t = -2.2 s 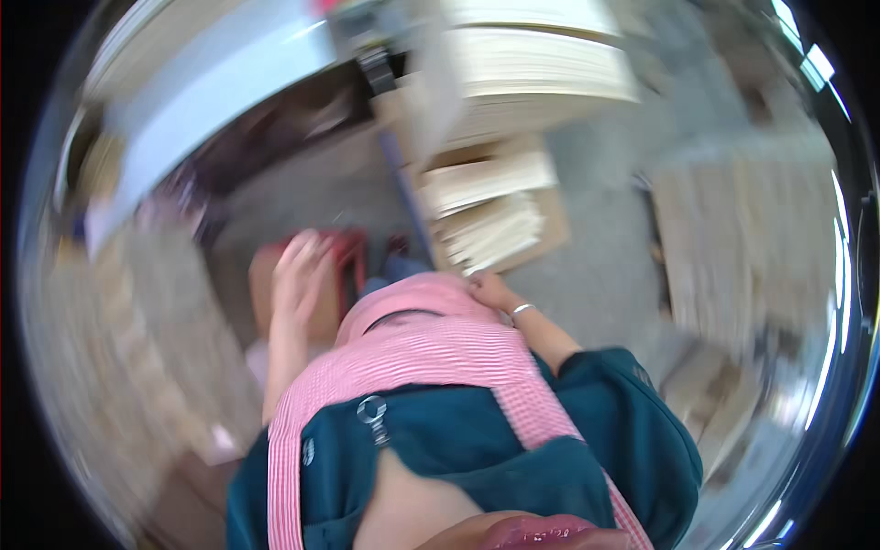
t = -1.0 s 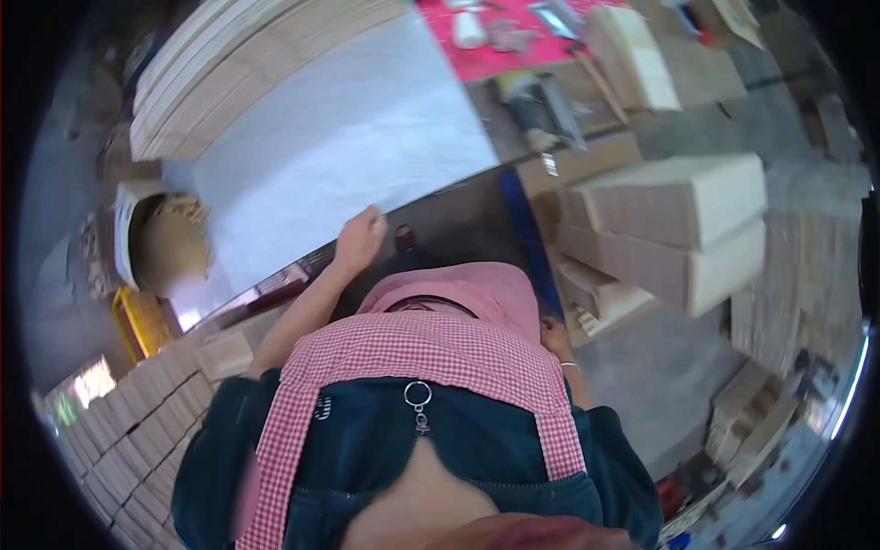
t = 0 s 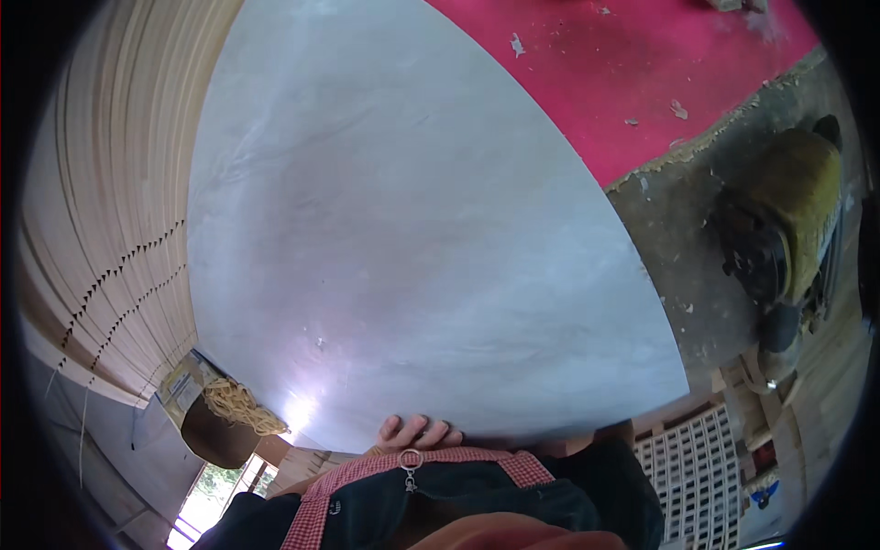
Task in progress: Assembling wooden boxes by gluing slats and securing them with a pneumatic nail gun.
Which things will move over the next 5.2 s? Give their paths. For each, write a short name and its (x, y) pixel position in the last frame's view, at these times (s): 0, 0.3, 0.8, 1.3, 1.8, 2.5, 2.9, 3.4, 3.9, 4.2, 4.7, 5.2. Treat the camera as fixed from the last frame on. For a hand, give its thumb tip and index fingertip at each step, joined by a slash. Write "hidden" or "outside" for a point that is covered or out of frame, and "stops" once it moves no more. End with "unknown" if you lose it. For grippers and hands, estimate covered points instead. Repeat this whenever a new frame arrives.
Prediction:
left hand: (449, 435)/(452, 428) (460, 429)/(464, 413) (471, 413)/(474, 394) (465, 420)/(461, 404) (468, 414)/(464, 398) (470, 417)/(462, 390) (469, 418)/(463, 389) (467, 418)/(463, 390) (464, 421)/(459, 401) (465, 414)/(461, 396) (468, 413)/(459, 397) (468, 422)/(459, 401)
right hand: (622, 359)/(613, 339) (576, 327)/(611, 302) (536, 261)/(568, 243) (606, 335)/(615, 322) (653, 409)/(653, 399) unknown

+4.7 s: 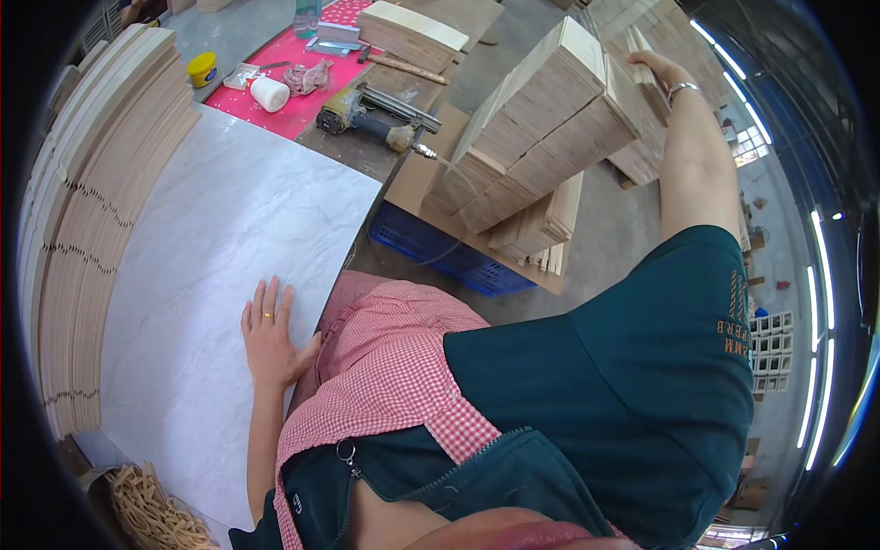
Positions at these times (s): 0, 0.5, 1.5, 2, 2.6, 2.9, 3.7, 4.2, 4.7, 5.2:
yellow and black pneumatic nail gun: (371, 120) (371, 120) (371, 120) (371, 120) (371, 120) (371, 120) (371, 120) (371, 120) (361, 114) (335, 103)
handful of short wooden boards: (643, 76) outside (407, 16) (400, 21) stops
narrow bundle of grooved wooden slats: hidden hidden (68, 196) (68, 196) (63, 203) (59, 205) (63, 230) (163, 257) (189, 294) (189, 294)
left hand: (314, 334)/(290, 289) (317, 336)/(291, 290) (329, 343)/(301, 295) (325, 333)/(298, 284) (328, 332)/(298, 283) (325, 333)/(298, 285) (43, 323)/(62, 293) (132, 339)/(140, 335) (224, 306)/(239, 309) (327, 381)/(321, 352)
right hand: (629, 52)/(638, 70) outside (409, 9)/outside (184, 25)/(201, 30) (169, 15)/(184, 28) (166, 18)/(181, 29) (178, 14)/(186, 33) (265, 97)/(273, 106) (364, 123)/(372, 101) (360, 116)/(371, 99)

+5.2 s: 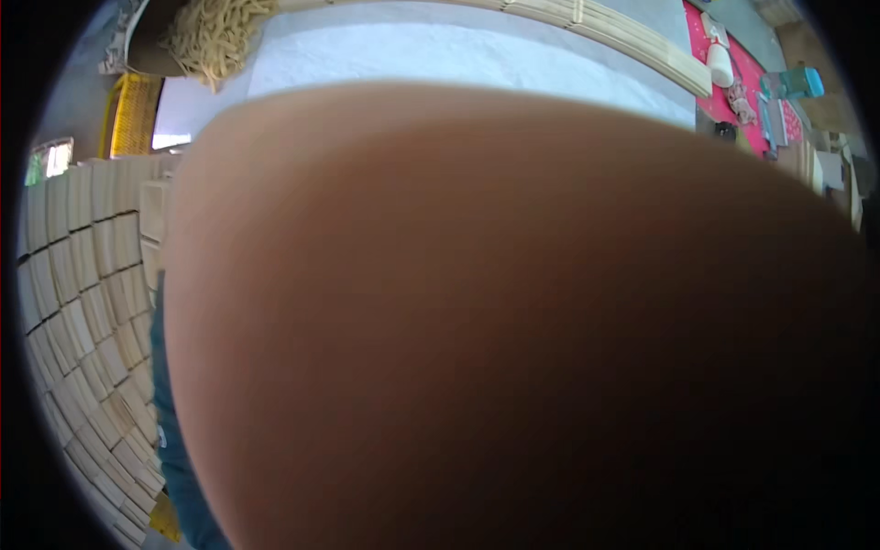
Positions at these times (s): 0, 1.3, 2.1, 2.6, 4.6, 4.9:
white glue bottle with red nozzle: (719, 63) (719, 63) (714, 65) (728, 74) (730, 85) (730, 85)
yellow and black pneumatic nail gun: (729, 135) hidden (740, 186) stops
narrow bundle of grooved wooden slats: (550, 11) (474, 2) (537, 16) (540, 18) (538, 51) (525, 121)
left hand: (536, 183)/(559, 170) (269, 26)/outside (436, 25)/outside (462, 25)/outside (413, 68)/(410, 26) (399, 118)/(393, 71)
right hand: (721, 163)/(736, 170) (672, 91)/(666, 61) (702, 68)/(720, 73) (714, 78)/(732, 78) (658, 134)/(673, 102) (647, 173)/(663, 144)

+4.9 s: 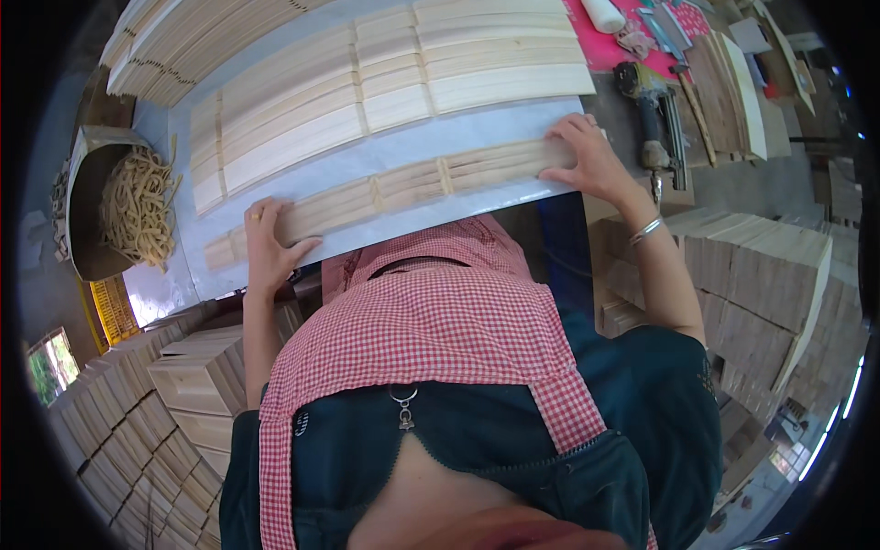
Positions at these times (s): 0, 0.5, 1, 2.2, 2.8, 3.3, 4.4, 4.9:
narrow bundle of grooved wooden slats: (410, 186) (406, 146) (405, 144) (408, 154) stops
left hand: (311, 232)/(285, 195) (258, 206)/(223, 195) (226, 204)/(200, 208) (202, 154)/(189, 159) (207, 132)/(194, 139) (212, 121)/(199, 124) stops
right hand: (550, 164)/(553, 126) (590, 108)/(595, 96) (587, 104)/(591, 99) (576, 46)/(578, 46) (574, 27)/(581, 28) (566, 18)/(573, 22) (556, 15)/(571, 23) (555, 16)/(569, 24)

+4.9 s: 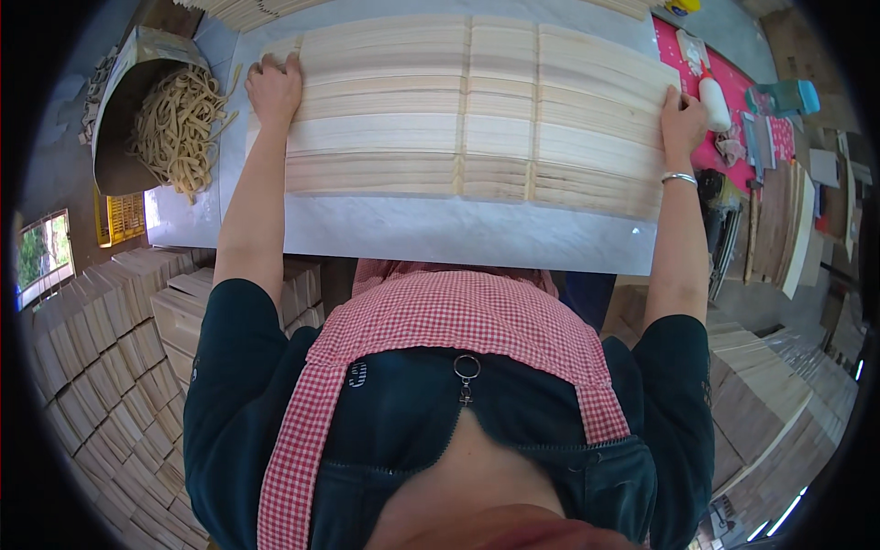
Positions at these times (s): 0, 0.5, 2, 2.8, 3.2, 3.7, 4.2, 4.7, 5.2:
white glue bottle with red nozzle: (714, 103) (714, 103) (725, 152) (707, 122) (708, 131) (709, 179) (702, 230) (700, 255) (703, 226)
yellow and black pneumatic nail gun: (719, 220) (716, 224) (731, 234) stops
wide bundle of grooved wooden slats: (492, 89) (511, 76) stops
left hand: (293, 58)/(273, 60) (319, 62)/(291, 43) (489, 196)/(502, 131) unknown
right hand: (671, 89)/(679, 99) (702, 188)/(724, 185) (739, 157)/(736, 164) (724, 121)/(713, 134) (725, 129)/(712, 141) (726, 179)/(711, 189) (719, 233)/(707, 239) (716, 256)/(703, 262) (717, 229)/(706, 237)

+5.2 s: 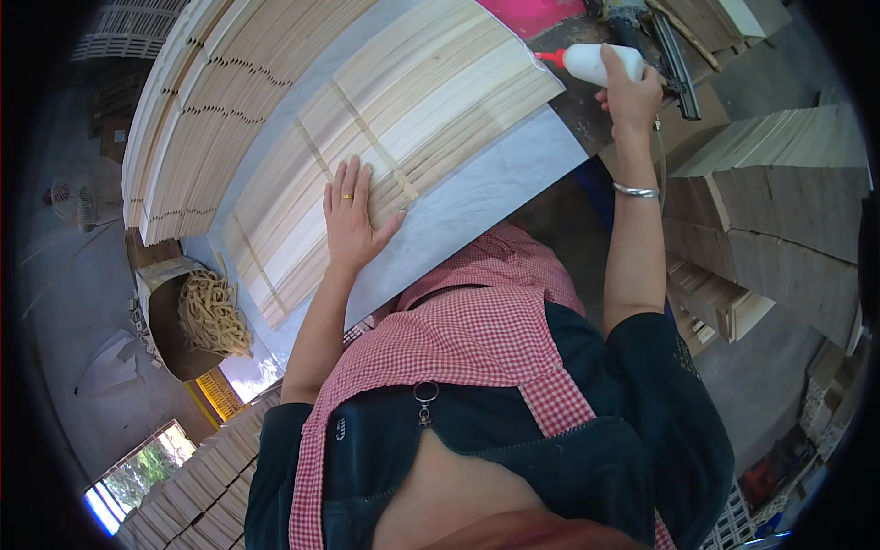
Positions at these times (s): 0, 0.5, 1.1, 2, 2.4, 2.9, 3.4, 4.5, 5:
white glue bottle with red nozzle: (600, 63) (606, 70) (362, 149) (353, 181) (359, 178) (389, 137) (357, 180) (386, 129) (391, 118)
right hand: (608, 51)/(623, 69) (614, 53)/(623, 70) (475, 7)/outside outside outside (399, 178)/(403, 122) outside outside (402, 144)/(412, 99)

